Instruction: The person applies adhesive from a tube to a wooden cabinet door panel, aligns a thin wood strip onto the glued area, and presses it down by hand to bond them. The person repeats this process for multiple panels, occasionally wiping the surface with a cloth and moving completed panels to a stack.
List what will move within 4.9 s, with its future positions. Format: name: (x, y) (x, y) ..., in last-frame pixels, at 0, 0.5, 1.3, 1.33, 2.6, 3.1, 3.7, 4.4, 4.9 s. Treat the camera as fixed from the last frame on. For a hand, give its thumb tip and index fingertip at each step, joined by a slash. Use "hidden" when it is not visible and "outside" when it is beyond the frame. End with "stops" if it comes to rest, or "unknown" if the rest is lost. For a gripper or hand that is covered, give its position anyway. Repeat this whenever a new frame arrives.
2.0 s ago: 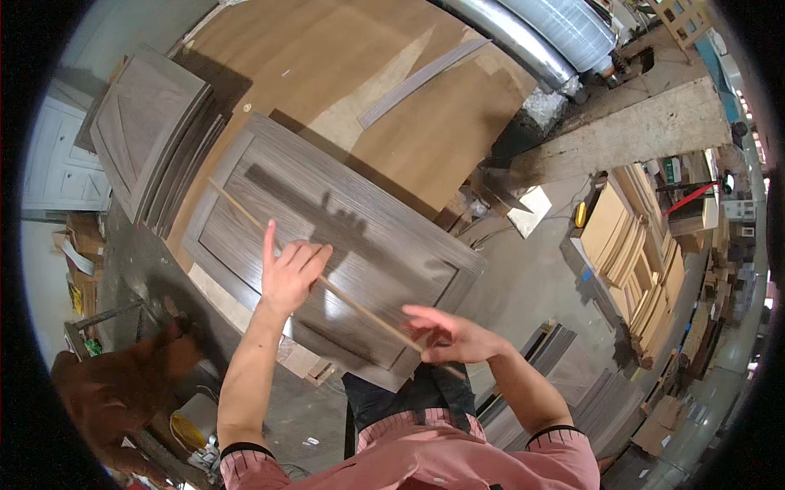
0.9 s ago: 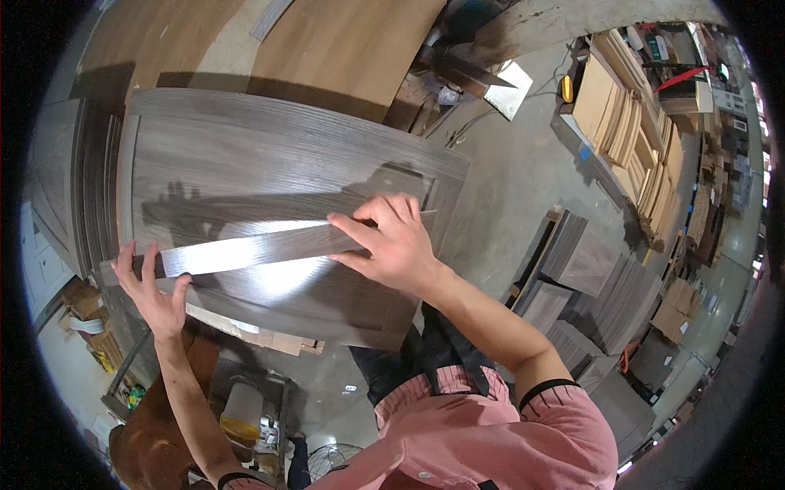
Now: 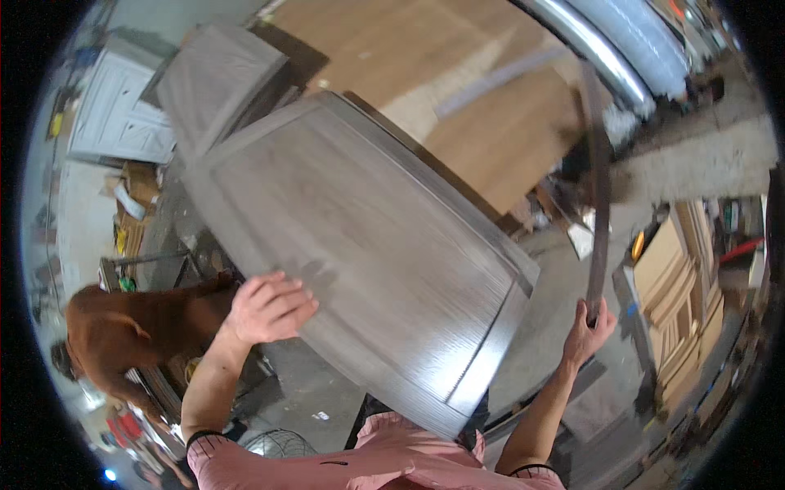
grey wood-grain cabinet door panel: (362, 251) (394, 216) (389, 236) stops
thin grey wood strip: (600, 190) (656, 203) (367, 259) (367, 260) (385, 220) (402, 211) (402, 206) stops
left hand: (314, 326)/(311, 303) (465, 168)/(428, 157) (331, 279)/(295, 247) (331, 271)/(299, 235) (345, 208)/(332, 165) (357, 205)/(343, 166) (364, 211)/(348, 172) (368, 213)/(352, 175) (366, 203)/(355, 169)
right hand: (580, 303)/(598, 294) (609, 315)/(624, 313) (445, 295)/(456, 269) (441, 294)/(452, 267) (456, 265)/(470, 243) (461, 263)/(476, 240) (468, 263)/(480, 240) (473, 266)/(483, 243) (456, 215)/(472, 189)

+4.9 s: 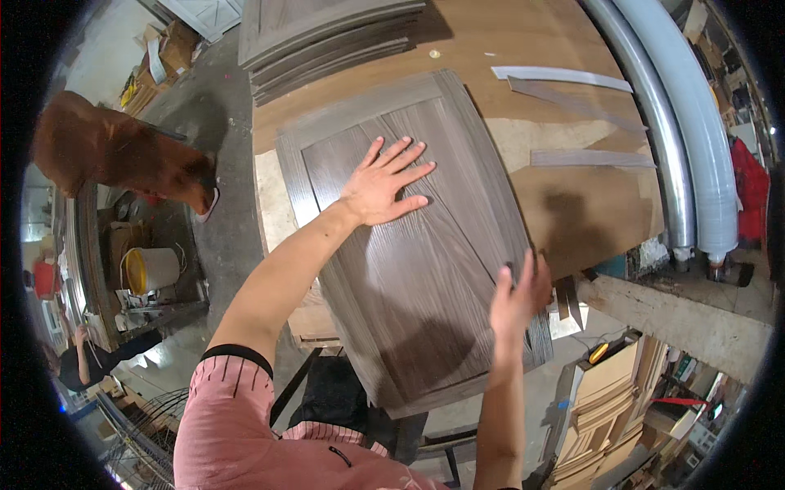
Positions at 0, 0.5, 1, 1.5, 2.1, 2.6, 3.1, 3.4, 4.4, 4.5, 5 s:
grey wood-grain cabinet door panel: (415, 243) (415, 243) (415, 243) (415, 243) (415, 243) (415, 243) (419, 248) (426, 255) (433, 242) stops
thin grey wood strip: (592, 158) (592, 158) (592, 158) (592, 158) (592, 158) (592, 158) (592, 158) (592, 158) (597, 230) (597, 264) (437, 329)
left hand: (423, 208)/(431, 167) (472, 185)/(467, 137) (406, 99)/(393, 78) (392, 89)/(383, 70) (506, 274)/(523, 236) (514, 283)/(525, 246) (510, 266)/(514, 234) (446, 259)/(445, 223) (436, 266)/(435, 231) (445, 263)/(444, 228) (402, 292)/(471, 298)
right hand: (503, 270)/(529, 253) (511, 272)/(528, 256) (469, 242)/(504, 223) (534, 312)/(560, 306) (528, 312)/(552, 304) (520, 346)/(531, 332) (523, 337)/(537, 326) (535, 342)/(544, 331) (581, 264)/(582, 243) (572, 315)/(575, 287) (446, 444)/(427, 395)

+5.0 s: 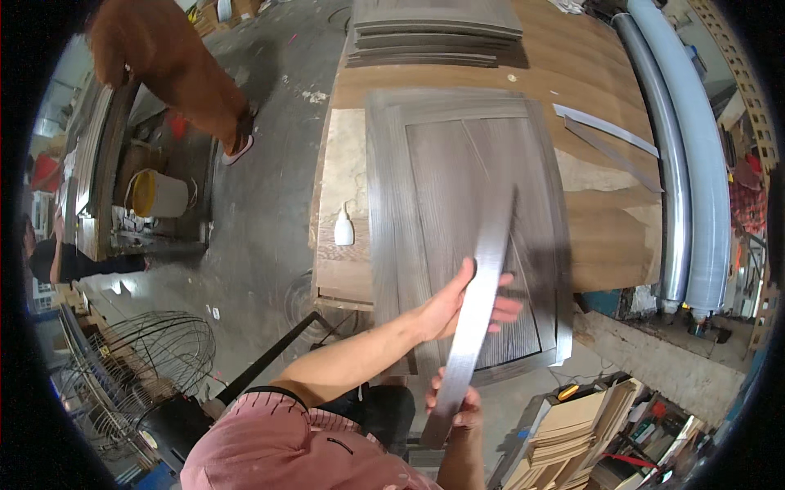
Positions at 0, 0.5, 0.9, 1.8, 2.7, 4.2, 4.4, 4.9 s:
thin grey wood strip: (478, 300) (474, 215) (493, 232) (530, 258) (536, 269) (512, 277) (486, 261) (477, 244)
small white glue bottle: (345, 228) (345, 228) (346, 215) (444, 131) (446, 196) (359, 219) (347, 217) hidden
left hand: (464, 257)/(511, 281) (410, 250)/(421, 240) (348, 222)/(337, 222) (442, 136)/(434, 128) (445, 199)/(442, 193) (366, 231)/(363, 221) (346, 221)/(341, 217) (464, 184)/(469, 153)
right hand: (453, 418)/(443, 368) (434, 359)/(450, 343) (473, 370)/(457, 349) (483, 380)/(462, 367) (487, 389)/(467, 374) (465, 384)/(479, 375) (453, 370)/(476, 364) (448, 334)/(478, 331)

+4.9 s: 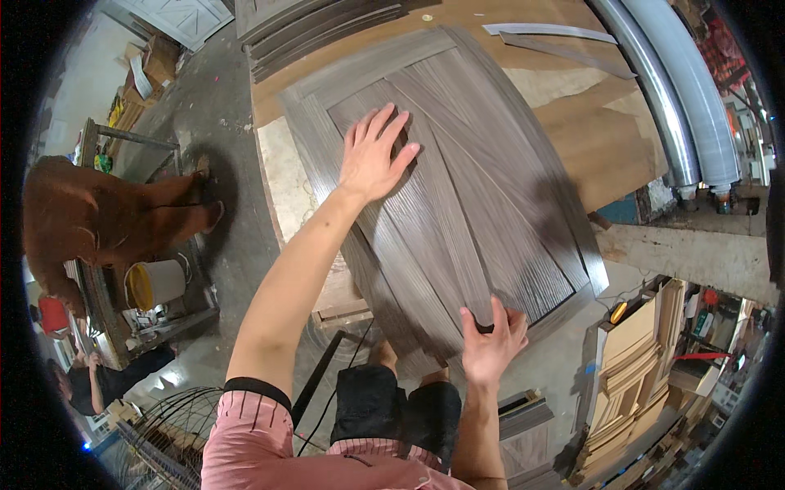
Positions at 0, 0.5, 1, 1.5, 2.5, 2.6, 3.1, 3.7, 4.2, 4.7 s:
thin grey wood strip: (442, 208) (437, 216) (439, 223) (433, 224) (425, 226) (431, 226) (420, 227) (446, 216) stops
left hand: (411, 147)/(403, 113) (411, 141)/(402, 106) (400, 125)/(395, 92) (393, 126)/(389, 94) (381, 127)/(375, 89) (390, 129)/(385, 89) (386, 139)/(377, 96) (419, 145)/(404, 100) stops
right hand: (463, 315)/(494, 299) (454, 311)/(485, 297) (453, 299)/(481, 288) (450, 301)/(475, 290) (462, 325)/(485, 337) (468, 328)/(489, 338) (459, 322)/(483, 335) (477, 338)/(501, 340) stops

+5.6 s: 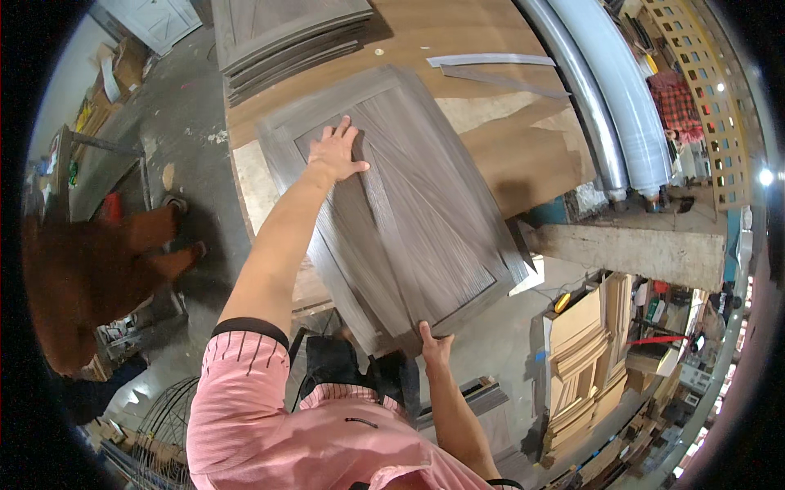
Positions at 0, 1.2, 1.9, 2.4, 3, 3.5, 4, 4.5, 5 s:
grey wood-grain cabinet door panel: (395, 206) (395, 206) (395, 206) (395, 206) (395, 206) (395, 206) (395, 206) (407, 216) (472, 176)
thin grey wood strip: (427, 186) (427, 186) (427, 186) (427, 186) (427, 186) (427, 186) (427, 186) (439, 210) hidden
thin grey wood strip: (385, 223) (383, 229) (383, 228) (381, 229) (384, 236) (388, 237) (385, 232) (417, 239) hidden
left hand: (364, 169)/(354, 130) (417, 322)/(417, 273) (409, 313)/(419, 274) (407, 316)/(417, 291) (403, 307)/(415, 289) (403, 300)/(416, 287) (406, 302)/(416, 286) (402, 320)/(438, 313) (526, 320)/(527, 295)
right hand: (423, 323)/(442, 321) (433, 317)/(432, 312) (436, 317)/(435, 310) (424, 318)/(435, 311) (414, 340)/(406, 338) (412, 338)/(406, 336) (422, 334)/(410, 342) (469, 364)/(438, 376) (527, 338)/(538, 327)

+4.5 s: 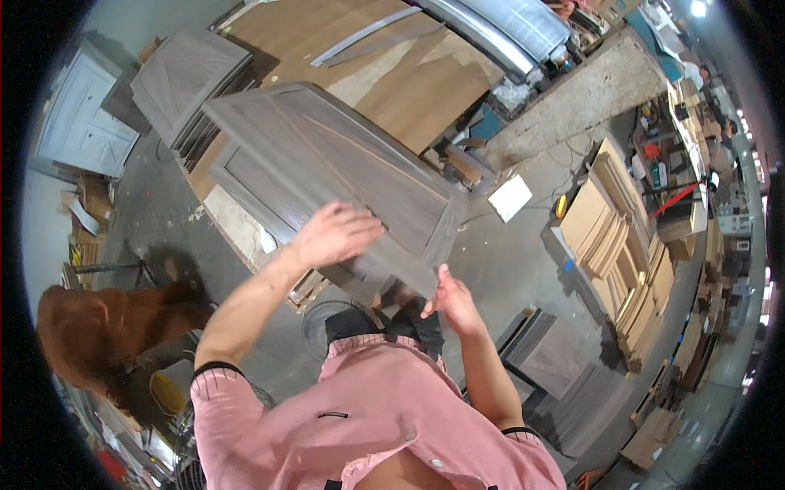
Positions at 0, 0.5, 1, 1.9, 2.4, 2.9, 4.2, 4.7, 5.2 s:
grey wood-grain cabinet door panel: (343, 178) (372, 122) (405, 98) (425, 104) (424, 103) (415, 108) (336, 204) stops
thin grey wood strip: (362, 159) hidden hidden hidden hidden hidden (350, 180) stops
thin grey wood strip: (337, 178) hidden hidden hidden hidden hidden (322, 226) (328, 223) (326, 220)
left hand: (360, 248)/(381, 225) (444, 187)/(433, 168) (487, 128)/(482, 109) (496, 96)/(494, 75) (496, 93)/(495, 73) (486, 91)/(476, 84) (320, 275)/(306, 276) (376, 307)/(361, 300) (372, 298)/(353, 295)
right hand: (444, 267)/(426, 293) (486, 220)/(492, 206) (509, 172)/(510, 167) (532, 144)/(522, 142) (518, 147)/(516, 137) (523, 167)/(510, 162) (428, 255)/(437, 261) (401, 277)/(416, 279) (396, 281)/(419, 276)

